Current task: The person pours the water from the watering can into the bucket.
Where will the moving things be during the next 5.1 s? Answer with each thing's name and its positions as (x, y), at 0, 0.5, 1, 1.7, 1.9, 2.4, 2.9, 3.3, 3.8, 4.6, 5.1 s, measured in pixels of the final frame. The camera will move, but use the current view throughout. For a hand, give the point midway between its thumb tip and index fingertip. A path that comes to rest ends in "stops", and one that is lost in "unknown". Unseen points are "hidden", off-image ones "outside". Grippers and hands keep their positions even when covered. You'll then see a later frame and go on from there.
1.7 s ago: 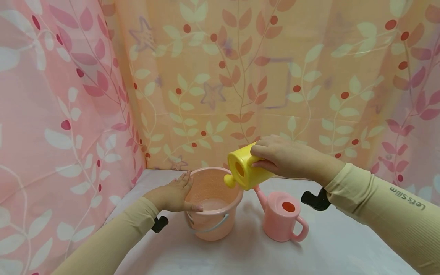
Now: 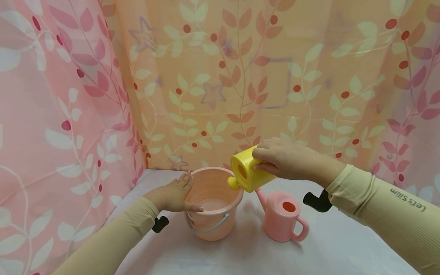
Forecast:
yellow watering can: (253, 169) (254, 168) (255, 168) (257, 168) (259, 168) (262, 169) (269, 170) (272, 172) (271, 175) (287, 174) (309, 178)
right hand: (259, 171) (261, 170) (262, 169) (265, 170) (266, 169) (269, 168) (278, 164) (283, 160) (287, 164) (311, 165) (336, 174)

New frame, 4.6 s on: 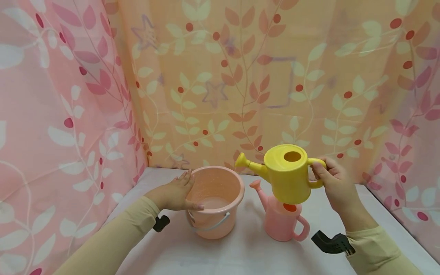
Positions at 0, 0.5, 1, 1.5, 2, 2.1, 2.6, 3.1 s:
yellow watering can: (288, 174) (310, 178) (331, 185) (332, 202) (330, 216) (330, 216) (330, 220) (332, 221)
right hand: (313, 165) (338, 175) (360, 185) (359, 203) (354, 216) (354, 217) (352, 220) (356, 224)

